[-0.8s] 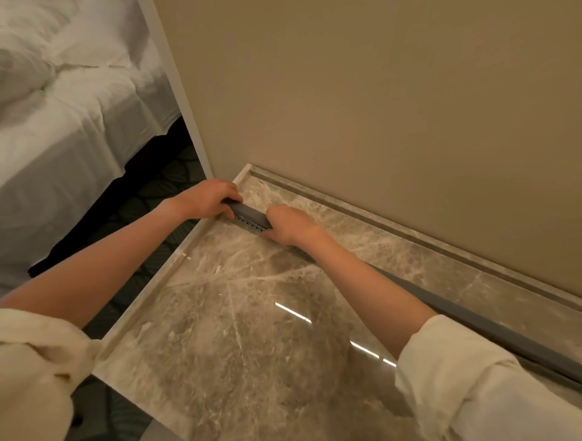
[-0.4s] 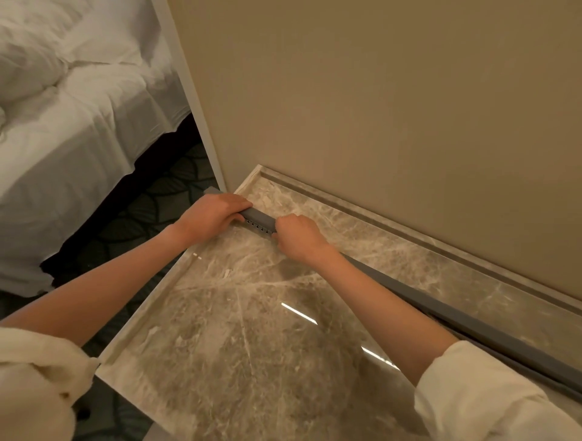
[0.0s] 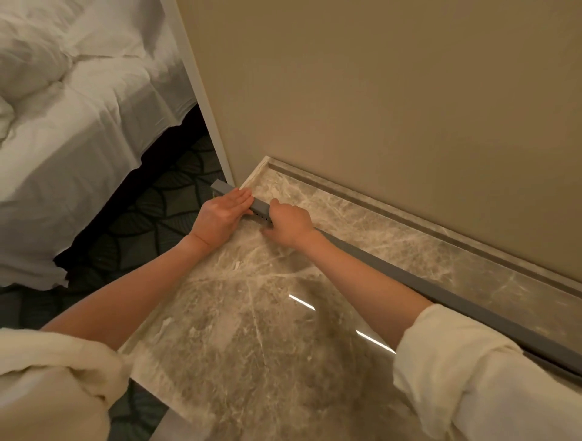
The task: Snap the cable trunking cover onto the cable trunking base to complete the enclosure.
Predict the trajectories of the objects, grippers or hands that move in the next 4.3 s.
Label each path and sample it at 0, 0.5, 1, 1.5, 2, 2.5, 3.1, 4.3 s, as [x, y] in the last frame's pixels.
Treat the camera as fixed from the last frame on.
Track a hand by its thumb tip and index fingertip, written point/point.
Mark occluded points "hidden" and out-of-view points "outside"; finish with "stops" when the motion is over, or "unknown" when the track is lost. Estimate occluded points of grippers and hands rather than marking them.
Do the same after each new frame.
grey slotted cable trunking with cover: [409, 281] [310, 241] [310, 244] [306, 252] [254, 222] [375, 262] [445, 288] [478, 304]
left hand: [243, 214]/[247, 199] [239, 207]/[241, 191] [233, 207]/[235, 193] [252, 197]/[231, 208] [252, 201]/[230, 217] [266, 175]/[247, 192] [287, 195]/[290, 194] [452, 298]/[456, 274]
right hand: [265, 224]/[275, 212] [260, 221]/[267, 211] [264, 242]/[262, 231] [266, 249]/[266, 243] [266, 242]/[266, 238] [309, 239]/[317, 228] [343, 241]/[346, 229] outside

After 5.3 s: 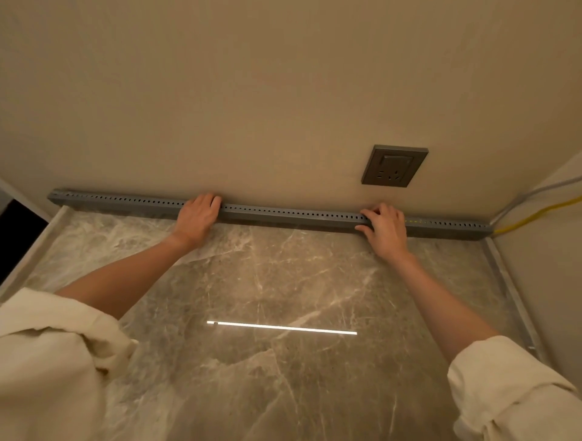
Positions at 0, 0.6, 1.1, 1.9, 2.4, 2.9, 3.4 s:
grey slotted cable trunking with cover: [273, 216] [272, 214] [271, 222] [266, 224] [263, 215] [259, 217] [263, 211]
left hand: [199, 220]/[211, 208] [229, 222]/[221, 202] [245, 227]/[238, 210] [305, 236]/[304, 221] [295, 225]/[292, 212] [280, 226]/[277, 208] [269, 219]/[266, 206]
right hand: [358, 225]/[364, 213] [356, 224]/[374, 213] [355, 238]/[370, 222] [457, 242]/[446, 254] [443, 217]/[441, 230] [435, 221]/[439, 232] [435, 213]/[438, 224]

